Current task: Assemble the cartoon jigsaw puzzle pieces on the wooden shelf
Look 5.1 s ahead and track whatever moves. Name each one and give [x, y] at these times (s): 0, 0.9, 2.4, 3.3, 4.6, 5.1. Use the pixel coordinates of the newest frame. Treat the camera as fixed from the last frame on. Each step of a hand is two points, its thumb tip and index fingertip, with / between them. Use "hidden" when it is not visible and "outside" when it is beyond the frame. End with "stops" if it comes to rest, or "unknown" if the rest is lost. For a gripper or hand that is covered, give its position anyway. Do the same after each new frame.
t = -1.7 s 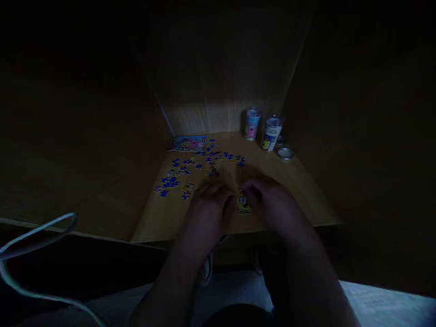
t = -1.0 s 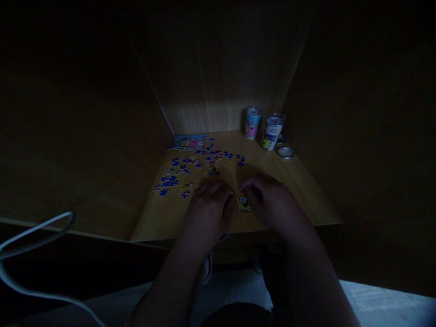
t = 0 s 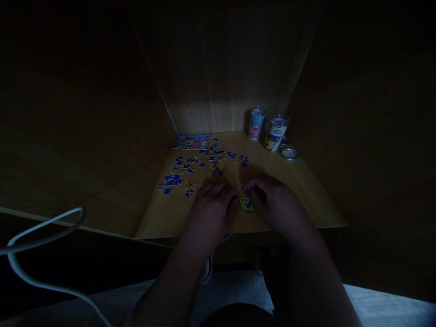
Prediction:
left hand: [235, 199]/[237, 202] [235, 199]/[238, 202] [235, 199]/[237, 202] [234, 199]/[238, 202] [223, 183]/[218, 180] [227, 189]/[228, 188]
right hand: [250, 190]/[245, 192] [250, 189]/[245, 192] [250, 189]/[245, 192] [249, 189]/[245, 192] [255, 190]/[245, 191] [257, 188]/[250, 173]

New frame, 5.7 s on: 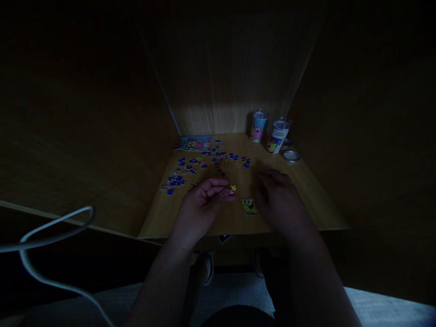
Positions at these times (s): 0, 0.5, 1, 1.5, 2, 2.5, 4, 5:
yellow and pink puzzle piece: [232, 188] [238, 196] [241, 200] [241, 195] [239, 196] [241, 195] [254, 186] [251, 187]
left hand: [232, 189]/[229, 186] [233, 197]/[239, 197] [235, 199]/[239, 199] [235, 198]/[240, 197] [232, 197]/[239, 196] [235, 197]/[241, 196] [246, 209]/[250, 212] [246, 210]/[247, 213]
right hand: [257, 187]/[252, 178] [257, 194]/[249, 197] [260, 194]/[251, 201] [248, 199]/[238, 197] [252, 191]/[245, 193] [246, 200]/[242, 201] [252, 190]/[251, 186] [253, 190]/[253, 192]

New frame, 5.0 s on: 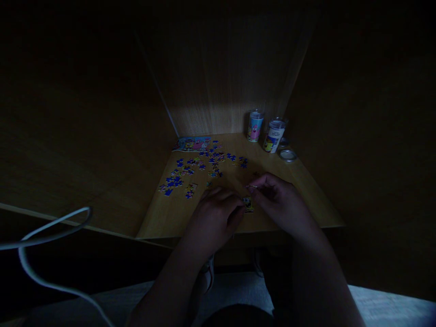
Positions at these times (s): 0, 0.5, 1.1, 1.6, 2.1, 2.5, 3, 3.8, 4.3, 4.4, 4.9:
yellow and pink puzzle piece: [248, 186] [248, 183] [250, 185] [246, 193] [243, 196] stops

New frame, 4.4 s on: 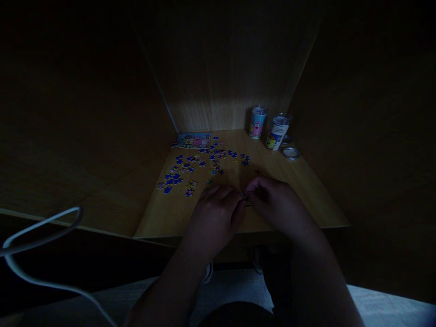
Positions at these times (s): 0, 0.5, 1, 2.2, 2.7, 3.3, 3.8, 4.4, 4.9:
yellow and pink puzzle piece: [244, 194] [245, 194] [245, 188] [236, 194] [239, 197] [240, 199] [237, 197] [239, 193] [230, 189]
left hand: [241, 204]/[243, 208] [241, 204]/[242, 207] [241, 204]/[245, 207] [229, 195]/[232, 194] [231, 198]/[237, 198] [233, 198]/[241, 198] [231, 197]/[241, 196] [233, 194]/[237, 193] [223, 188]/[227, 187]
right hand: [251, 194]/[248, 196] [251, 192]/[250, 195] [250, 190]/[247, 191] [255, 196]/[243, 200] [257, 197]/[244, 203] [255, 195]/[245, 201] [241, 199]/[241, 199] [246, 194]/[243, 198] [247, 192]/[243, 196]

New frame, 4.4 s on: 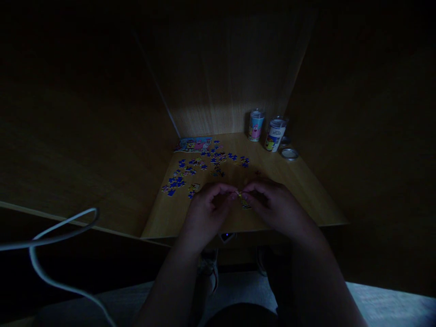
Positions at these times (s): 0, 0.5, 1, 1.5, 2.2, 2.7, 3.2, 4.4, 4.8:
yellow and pink puzzle piece: [239, 193] [231, 191] [236, 186] [259, 175] hidden hidden hidden hidden [264, 175]
left hand: [234, 195]/[237, 194] [224, 189]/[228, 188] [225, 193]/[237, 190] [241, 203]/[249, 193] [252, 212]/[255, 207] [252, 213]/[254, 207] [252, 212]/[252, 207] [244, 205]/[248, 198] [217, 199]/[231, 189]
right hand: [246, 195]/[243, 198] [247, 193]/[243, 197] [248, 190]/[244, 190] [262, 177]/[261, 180] [271, 177]/[272, 177] [268, 178]/[269, 178] [268, 178]/[270, 176] [275, 178]/[267, 171] [275, 176]/[269, 173]

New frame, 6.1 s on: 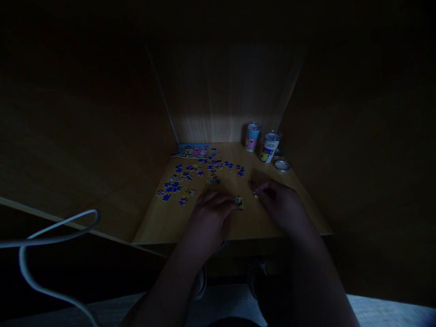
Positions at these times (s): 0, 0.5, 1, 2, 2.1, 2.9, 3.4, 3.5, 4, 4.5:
assembled SpongeBob puzzle section: [239, 203] [247, 205] [247, 206] [247, 206] [247, 206] [247, 207] stops
yellow and pink puzzle piece: [256, 195] [244, 195] [241, 196] [240, 196] [240, 196] [240, 196] hidden hidden hidden hidden
dark multicolored puzzle piece: [251, 181] [251, 181] [251, 181] [251, 181] [251, 181] [246, 188] [242, 193] stops
left hand: [227, 213]/[241, 212] [233, 222]/[250, 219] [234, 223]/[251, 219] [234, 225]/[250, 220] [234, 224]/[249, 220] [235, 224]/[248, 220] [234, 224]/[248, 220] [234, 223]/[248, 218] [234, 223]/[248, 217] [234, 223]/[245, 217]
right hand: [258, 191]/[257, 194] [247, 195]/[244, 194] [246, 197]/[243, 199] [250, 191]/[248, 193] [262, 184]/[257, 184] [252, 189]/[254, 190] [247, 194]/[246, 197] stops

